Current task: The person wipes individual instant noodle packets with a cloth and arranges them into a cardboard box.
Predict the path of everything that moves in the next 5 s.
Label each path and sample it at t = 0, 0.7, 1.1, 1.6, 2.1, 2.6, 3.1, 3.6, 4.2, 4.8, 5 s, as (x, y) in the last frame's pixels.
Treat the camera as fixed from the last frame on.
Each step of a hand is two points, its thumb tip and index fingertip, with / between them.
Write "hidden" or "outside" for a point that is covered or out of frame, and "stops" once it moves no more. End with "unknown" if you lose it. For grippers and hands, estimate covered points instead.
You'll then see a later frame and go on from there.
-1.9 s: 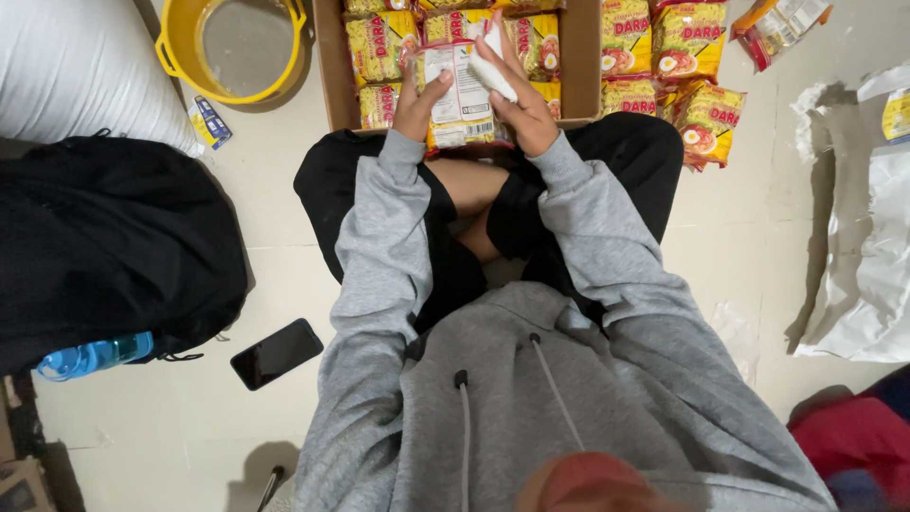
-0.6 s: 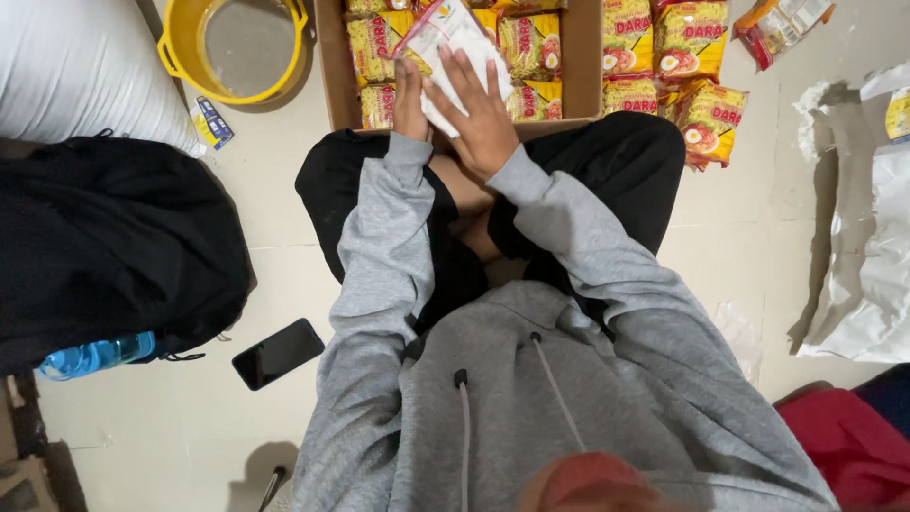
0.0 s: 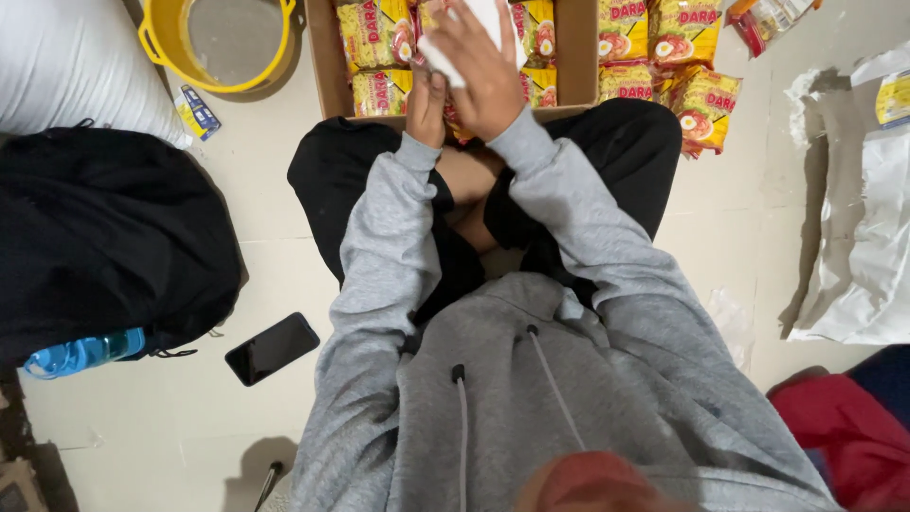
yellow DARA noodle packet: (455, 68) (463, 71) (463, 70) (463, 68) (464, 68) (476, 60) (502, 37) stops
white wiping cloth: (469, 40) (506, 43) (497, 42) (500, 40) (508, 34) (519, 28) (548, 28) stops
left hand: (435, 80)/(446, 73) (429, 69)/(420, 41) (449, 73)/(425, 40) (451, 72)/(423, 42) (446, 75)/(426, 46) (433, 81)/(427, 26) (364, 322)/(369, 328) (381, 357)/(382, 328) (365, 331)/(371, 319) (362, 320)/(370, 313) (371, 329)/(367, 300)
right hand: (446, 74)/(425, 31) (509, 47)/(503, 28) (475, 67)/(499, 21) (488, 57)/(501, 20) (501, 48)/(495, 32) (503, 40)/(499, 39) (549, 21)/(523, 29) stops

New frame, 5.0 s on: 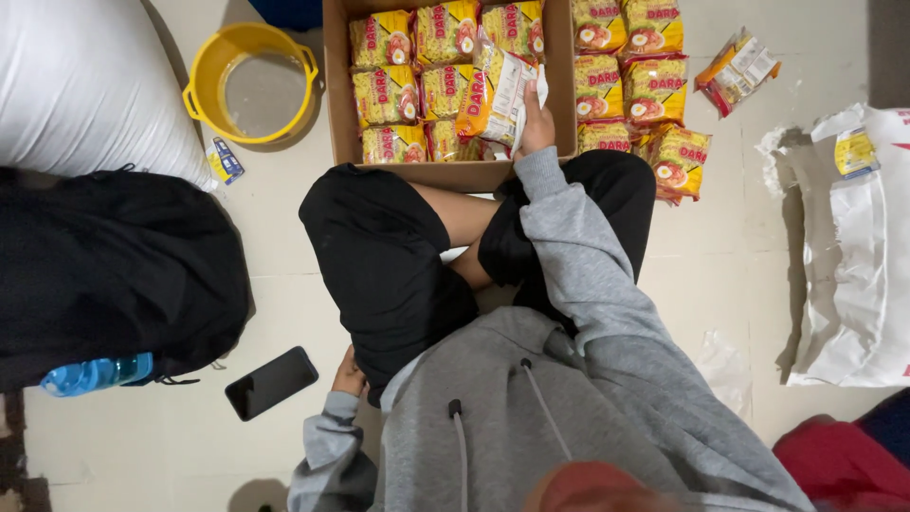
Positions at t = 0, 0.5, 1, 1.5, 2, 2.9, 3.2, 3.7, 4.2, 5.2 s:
left hand: (367, 366)/(363, 337) (367, 353)/(364, 327) (370, 345)/(369, 325) (361, 371)/(367, 351) (365, 353)/(368, 340) (364, 358)/(367, 353) (365, 360)/(362, 339) (357, 358)/(359, 345) (363, 357)/(358, 331) (356, 374)/(359, 351)

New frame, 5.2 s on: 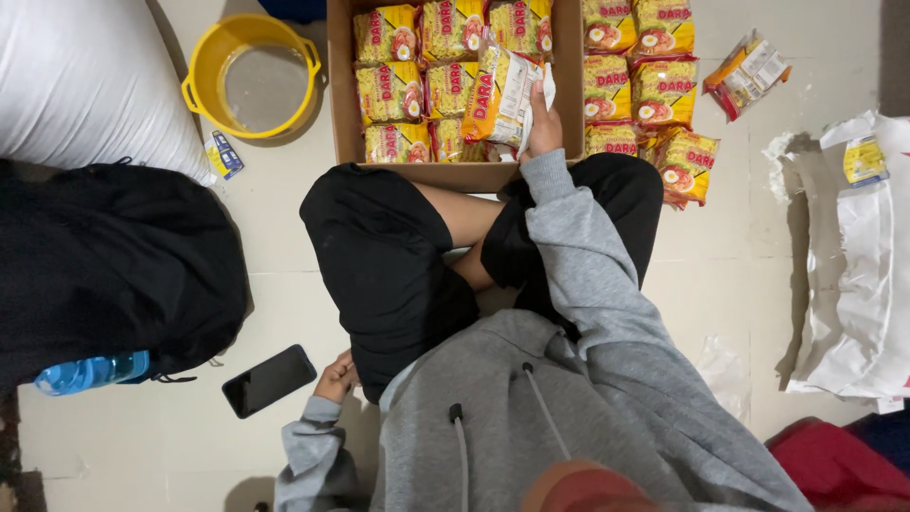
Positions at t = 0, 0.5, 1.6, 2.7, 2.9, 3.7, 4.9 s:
yellow DARA noodle packet: (503, 97) (504, 94) (472, 102) (464, 112) (464, 128) (461, 84) (491, 93)
white wiping cloth: (546, 90) (545, 87) (516, 85) (490, 101) (506, 86) (534, 86) (538, 94)
left hand: (358, 371)/(362, 348) (298, 207)/(298, 204) (427, 83)/(465, 64) (440, 113)/(451, 88) (444, 119)/(468, 101) (414, 81)/(449, 65) (473, 83)/(460, 70)
right hand: (543, 87)/(525, 92) (542, 86)/(524, 89) (507, 93)/(524, 54) (453, 129)/(448, 97) (484, 106)/(482, 67) (551, 97)/(541, 86) (533, 95)/(520, 88)

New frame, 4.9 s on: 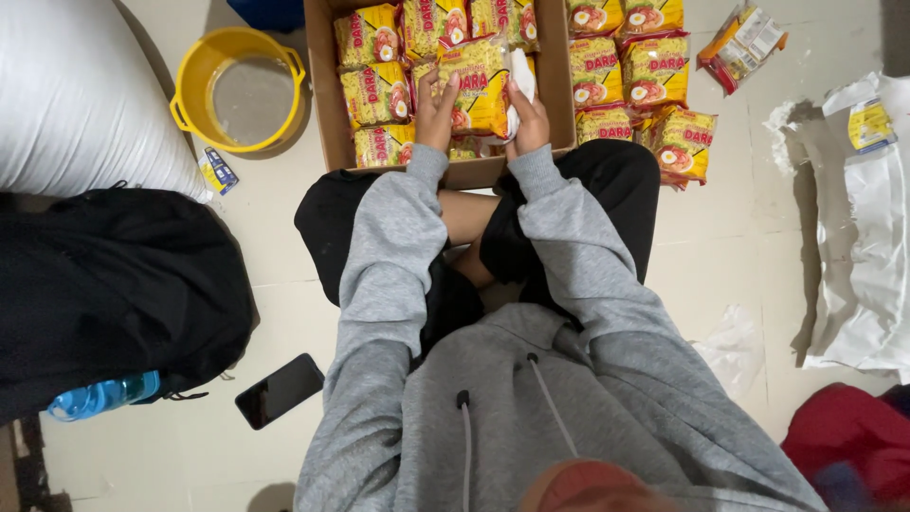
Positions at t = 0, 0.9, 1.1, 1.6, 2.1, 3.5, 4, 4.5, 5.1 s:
yellow DARA noodle packet: (473, 88) (455, 77) (451, 78) (478, 81) (456, 79) (435, 73) (449, 69) (458, 73) (472, 84)
white wiping cloth: (520, 85) (496, 85) (491, 91) (525, 73) (498, 90) (483, 103) (499, 99) (511, 96) (529, 84)
left hand: (455, 79)/(442, 68) (455, 79)/(416, 58) (446, 80)/(410, 61) (477, 94)/(451, 65) (456, 84)/(425, 59) (422, 80)/(387, 72) (422, 83)/(401, 81) (399, 94)/(406, 79) (423, 84)/(431, 76)
right hand: (516, 86)/(503, 80) (483, 103)/(493, 68) (479, 107)/(480, 88) (515, 84)/(520, 66) (489, 100)/(482, 104) (474, 113)/(481, 81) (495, 92)/(502, 75) (506, 85)/(514, 67) (524, 81)/(522, 71)

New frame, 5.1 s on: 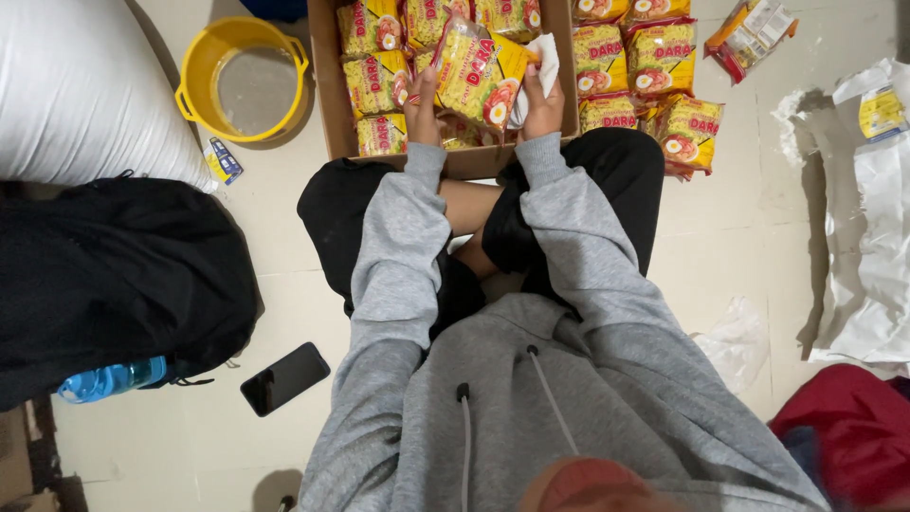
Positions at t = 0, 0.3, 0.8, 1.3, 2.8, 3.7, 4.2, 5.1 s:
yellow DARA noodle packet: (478, 74) (475, 67) (471, 61) (471, 61) (447, 61) (448, 53) (462, 69) (526, 79)
white wiping cloth: (536, 74) (537, 73) (521, 75) (519, 73) (514, 79) (484, 103) (566, 138) (580, 165)
left hand: (428, 74)/(436, 66) (426, 77)/(427, 67) (435, 75)/(427, 58) (434, 74)/(428, 60) (441, 77)/(391, 56) (449, 86)/(413, 55) (455, 81)/(421, 53) (513, 66)/(491, 19)
right hand: (531, 71)/(530, 60) (541, 68)/(534, 61) (516, 73)/(508, 70) (514, 74)/(501, 74) (534, 64)/(518, 72) (480, 106)/(476, 105) (581, 149)/(592, 127) (602, 166)/(600, 150)

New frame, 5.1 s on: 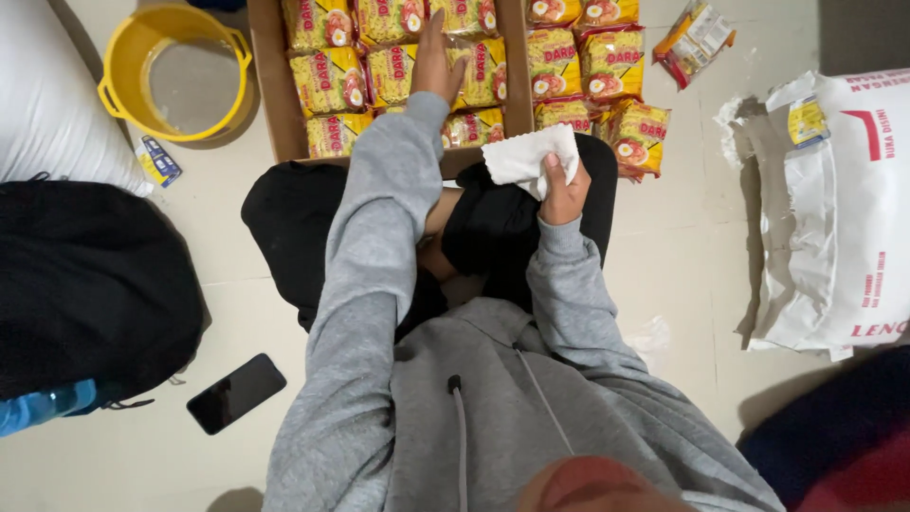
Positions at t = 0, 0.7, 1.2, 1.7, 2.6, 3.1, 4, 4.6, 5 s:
white wiping cloth: (530, 158) (526, 157) (532, 157) (542, 155) (627, 124) (659, 113) (426, 96) (429, 80) (424, 80)
yellow DARA noodle packet: (638, 138) (638, 138) (638, 138) (638, 138) (612, 128) (636, 123) (396, 106) (407, 135) (407, 132)
left hand: (463, 59)/(440, 9) (458, 112)/(453, 70) (427, 94)/(426, 88) (388, 71)/(395, 62) (344, 106)/(351, 98) (349, 107)/(357, 96) (419, 116)/(363, 56) (421, 135)/(392, 70) (423, 129)/(387, 66)
right hand: (551, 158)/(549, 143) (546, 160)/(546, 142) (553, 156)/(549, 143) (565, 153)/(563, 141) (592, 135)/(651, 103) (636, 127)/(660, 107) (409, 117)/(416, 69) (430, 85)/(399, 60) (433, 111)/(409, 60)

